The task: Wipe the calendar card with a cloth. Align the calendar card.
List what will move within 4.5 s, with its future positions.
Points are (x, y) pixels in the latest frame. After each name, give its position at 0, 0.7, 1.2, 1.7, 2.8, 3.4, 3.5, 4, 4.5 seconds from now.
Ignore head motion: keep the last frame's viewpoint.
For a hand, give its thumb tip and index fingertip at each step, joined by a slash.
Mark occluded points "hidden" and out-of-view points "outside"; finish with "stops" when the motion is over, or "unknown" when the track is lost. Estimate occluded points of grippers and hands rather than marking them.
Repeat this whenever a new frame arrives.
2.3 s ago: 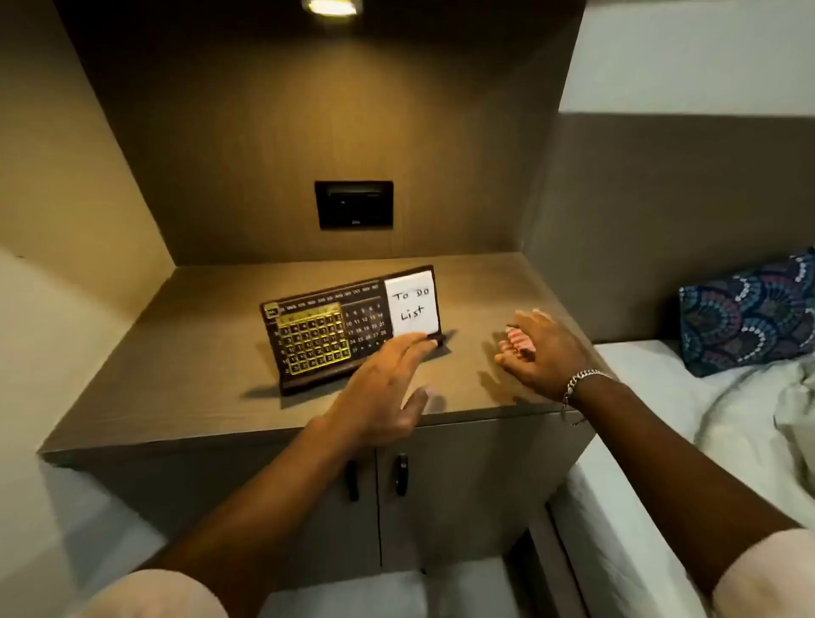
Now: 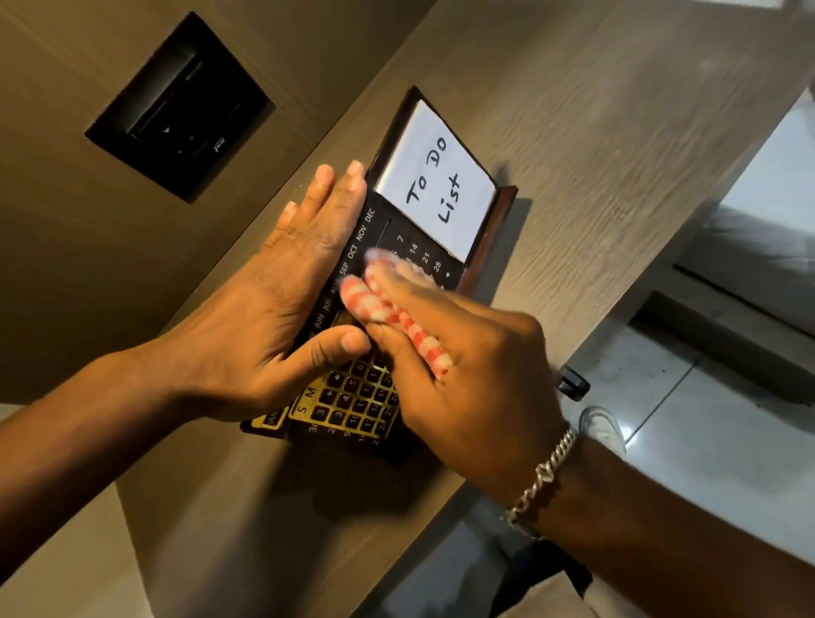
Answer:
red and white striped cloth: (395, 316) (426, 311) (417, 317) (417, 317) (434, 340) (457, 352) (528, 256) (682, 62) (769, 57)
left hand: (356, 274)/(361, 183) (378, 330)/(362, 173) (374, 334)/(358, 174) (389, 338)/(365, 180) (396, 352)/(371, 180) (382, 331)/(360, 178) (375, 319)/(359, 173) (477, 244)/(375, 148) (464, 455)/(318, 487)
right hand: (383, 315)/(382, 257) (427, 320)/(414, 275) (413, 333)/(401, 278) (406, 319)/(402, 265) (429, 348)/(414, 296) (433, 310)/(420, 294) (503, 228)/(485, 211) (657, 179)/(621, 74) (583, 210)/(550, 121)

